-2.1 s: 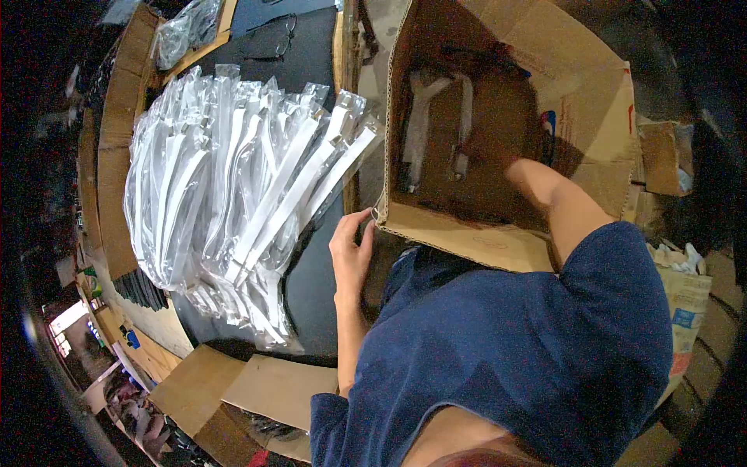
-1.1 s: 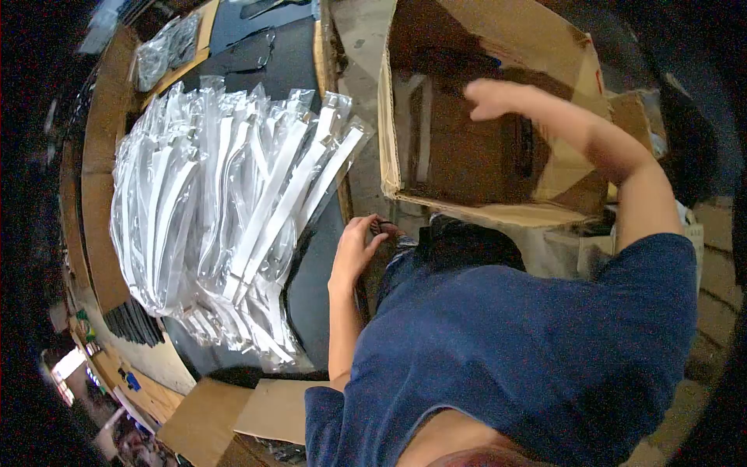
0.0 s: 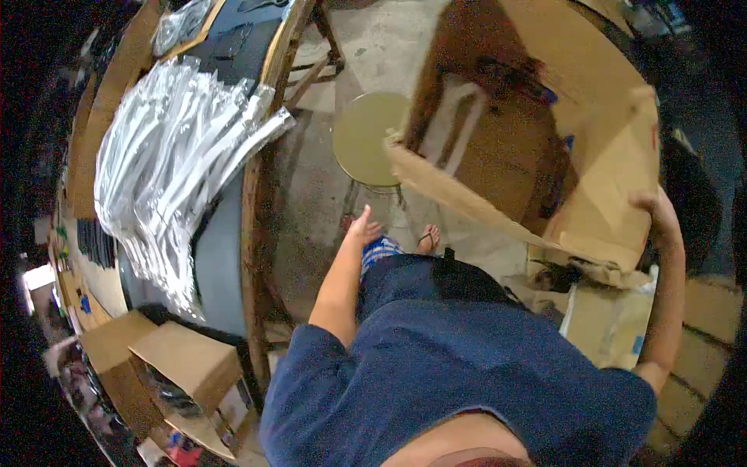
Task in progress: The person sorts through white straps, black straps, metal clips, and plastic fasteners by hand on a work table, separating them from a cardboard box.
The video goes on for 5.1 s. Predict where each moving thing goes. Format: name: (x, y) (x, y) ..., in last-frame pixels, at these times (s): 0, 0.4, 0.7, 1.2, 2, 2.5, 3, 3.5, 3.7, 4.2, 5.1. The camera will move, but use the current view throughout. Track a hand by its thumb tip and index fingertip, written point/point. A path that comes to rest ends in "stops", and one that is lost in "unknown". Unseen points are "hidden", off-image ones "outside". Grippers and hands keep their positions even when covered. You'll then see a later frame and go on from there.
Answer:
large open cardboard box: (525, 140) (579, 148) (574, 136) (528, 73) (439, 40) (378, 58) (371, 69) (385, 71) (372, 64) stops
white suspenders in clear sleeve: (455, 123) (545, 113) (550, 100) (499, 56) (415, 49) (363, 64) (353, 62) (351, 64) (343, 56) hidden hidden
round olive-green stool: (376, 139) (383, 139) (382, 139) (377, 151) (347, 215) (327, 182) (327, 182) hidden hidden hidden hidden
left hand: (370, 205)/(371, 216) (347, 177)/(365, 178) (339, 165)/(359, 167) (334, 182)/(355, 181) (314, 264)/(335, 255) (276, 232)/(265, 257) (206, 194)/(221, 208) (215, 169)/(224, 174) (217, 188)/(226, 192) (230, 199)/(229, 206) (225, 197)/(225, 199)
right hand: (634, 194)/(628, 175) (646, 219)/(643, 207) (634, 201)/(633, 192) (597, 104)/(593, 99) (502, 58)/(496, 51) (421, 59)/(420, 51) (408, 59)/(408, 53) (412, 61)/(425, 51) (378, 69)/(392, 53) (342, 102)/(341, 90) (261, 26)/(266, 21)

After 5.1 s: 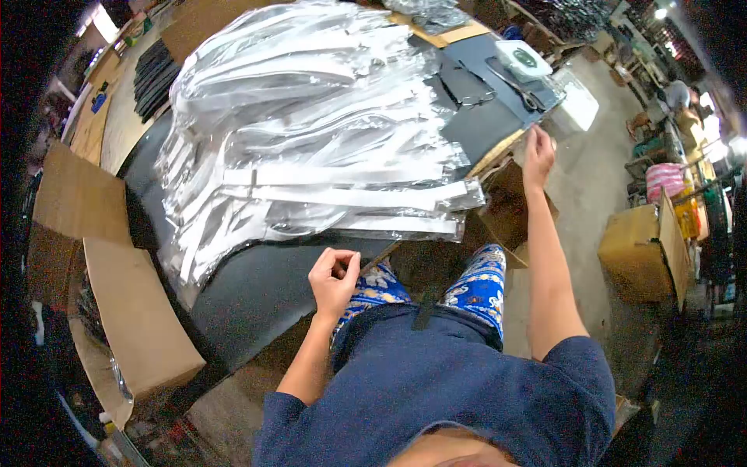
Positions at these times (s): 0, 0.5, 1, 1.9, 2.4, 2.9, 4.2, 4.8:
black-framed eyeglasses: (473, 93) (473, 93) (500, 80) (491, 274) (483, 352) (475, 394) hidden hidden
bunch of bagged white suspenders: (303, 196) (303, 196) (303, 196) (303, 196) (303, 196) (303, 196) (303, 196) (286, 187)
left hand: (355, 256)/(353, 258) (363, 259)/(356, 267) (361, 264)/(351, 254) (405, 294)/(395, 281) (394, 465)/(365, 447) outside (201, 230)/(209, 216) (203, 205)/(216, 206)
right hand: (529, 132)/(531, 129) (482, 87)/(493, 87) (508, 77)/(511, 74) (558, 247)/(570, 217) (604, 354)/(614, 341) (621, 385)/(648, 382) (305, 213)/(292, 202) (304, 239)/(293, 232)

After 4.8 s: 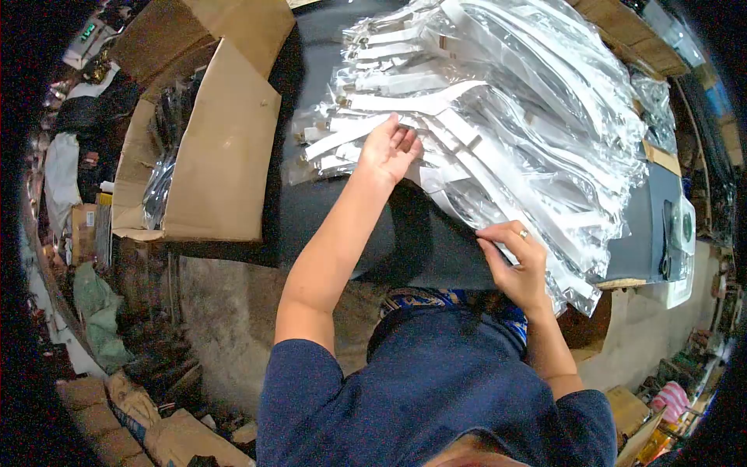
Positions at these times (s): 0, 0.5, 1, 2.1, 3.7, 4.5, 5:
bunch of bagged white suspenders: (467, 158) (474, 162) (458, 159) (472, 139) (212, 15) (541, 228) (499, 159)
left hand: (394, 113)/(400, 122) (420, 73)/(425, 79) (412, 84)/(404, 95) (442, 52)/(449, 51) (722, 169)/(690, 156) (627, 239)/(609, 239) (585, 323)/(587, 307)
right hand: (486, 245)/(486, 234) (545, 297)/(570, 279) (537, 290)/(572, 265) (539, 285)/(571, 262) (548, 272)/(578, 245) (670, 214)/(630, 164) (654, 91)/(616, 51)

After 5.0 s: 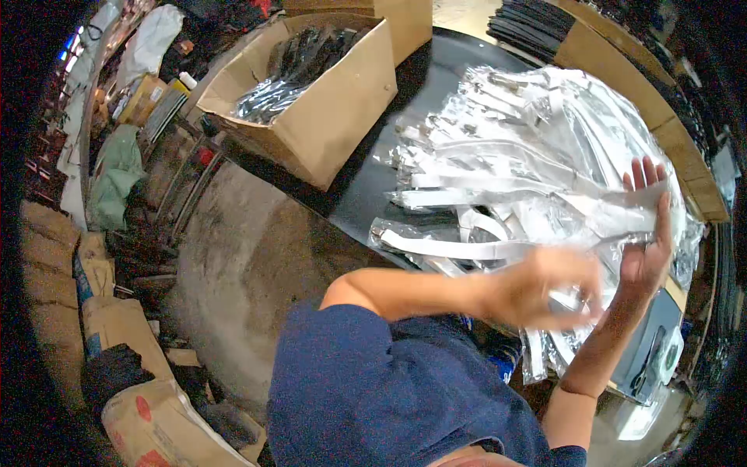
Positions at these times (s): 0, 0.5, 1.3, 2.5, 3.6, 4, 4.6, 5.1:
bunch of bagged white suspenders: (549, 216) (544, 165) (523, 241) (533, 249) stops
left hand: (583, 325)/(587, 313) (536, 230)/(537, 192) (456, 188)/(463, 176) (489, 326)/(501, 323) (516, 333)/(538, 329) (519, 338)/(540, 332) (540, 328)/(554, 317) (537, 324)/(548, 319)
right hand: (670, 193)/(656, 163) (710, 114)/(685, 65) (601, 265)/(598, 257) (534, 349)/(565, 335) (563, 380)/(548, 375) (573, 361)/(572, 359) (592, 348)/(594, 346) (671, 291)/(666, 294)

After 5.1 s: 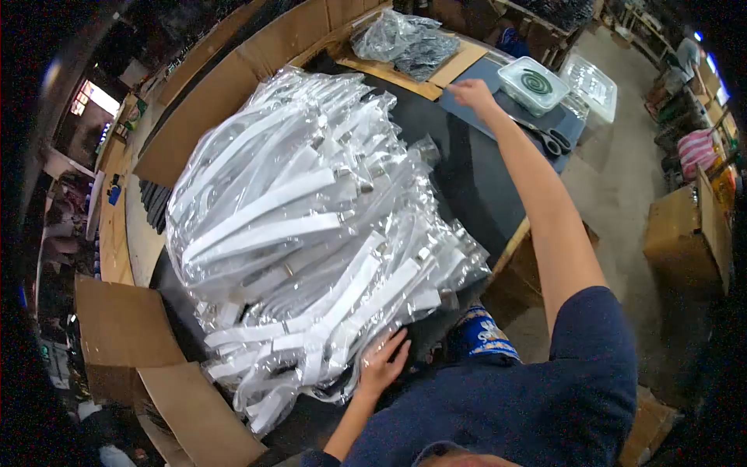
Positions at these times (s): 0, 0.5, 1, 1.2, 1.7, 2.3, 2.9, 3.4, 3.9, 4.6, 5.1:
clear plastic bag of black hooks: (405, 44) (401, 61) (411, 55) (439, 65) (480, 156) (487, 161) stops
black plastic hanger hook: hidden hidden hidden hidden hidden hidden hidden (501, 156) (528, 171) (495, 248) (484, 242)
left hand: (406, 343)/(403, 332) (400, 348)/(403, 333) (401, 341)/(404, 329) (402, 339)/(403, 330) (403, 339)/(403, 332) (403, 343)/(404, 334) (437, 374)/(441, 364) (424, 362)/(427, 353) (446, 383)/(451, 364) (411, 285)/(398, 267) (407, 284)/(393, 271)
right hand: (444, 87)/(450, 90) (424, 52)/(440, 47) (433, 48)/(431, 50) (465, 58)/(459, 59) (512, 135)/(514, 116) (486, 173)/(479, 151) (475, 174)/(471, 164) (500, 151)/(498, 142) (534, 168)/(532, 156) (495, 257)/(502, 245) (489, 252)/(495, 244)

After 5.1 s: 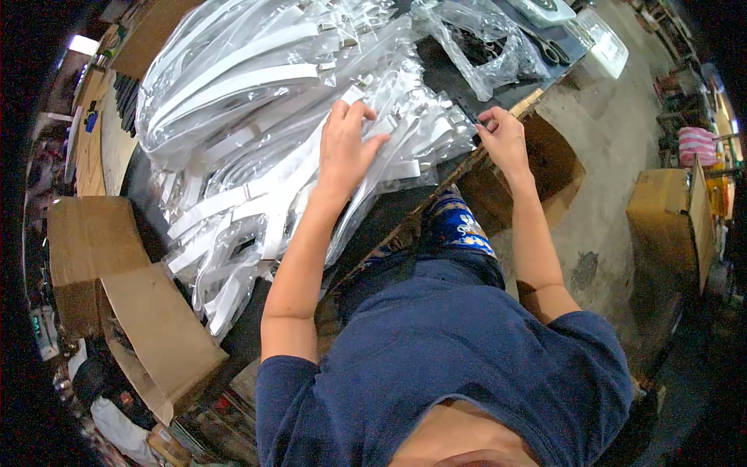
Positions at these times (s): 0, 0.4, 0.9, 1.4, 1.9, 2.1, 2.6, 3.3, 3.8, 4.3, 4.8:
black plastic hanger hook: (472, 117) (489, 97) (396, 96) (366, 96) (340, 133) (327, 152) (333, 148) (350, 85) (371, 84) (380, 84) (388, 99)
white suspenders with metal clips in clear sleeve: (294, 175) (293, 172) (311, 194) (307, 197) (306, 194) (303, 195) (304, 196) (307, 190) stops
left hand: (384, 138)/(370, 119) (372, 125)/(355, 127) (346, 137)/(342, 118) (325, 151)/(324, 157) (302, 138)/(310, 123) (311, 119)/(323, 114) (307, 122)/(319, 113) (326, 145)/(334, 135) (328, 155)/(335, 130) (316, 129)/(329, 131) (326, 137)/(334, 134)
right hand: (476, 128)/(483, 121) (492, 114)/(495, 115) (363, 111)/(374, 120) (328, 112)/(337, 115) (314, 147)/(324, 157) (304, 160)/(315, 162) (313, 155)/(318, 162) (320, 106)/(330, 106) (334, 99)/(340, 110) (382, 69)/(354, 82) (400, 86)/(384, 89)

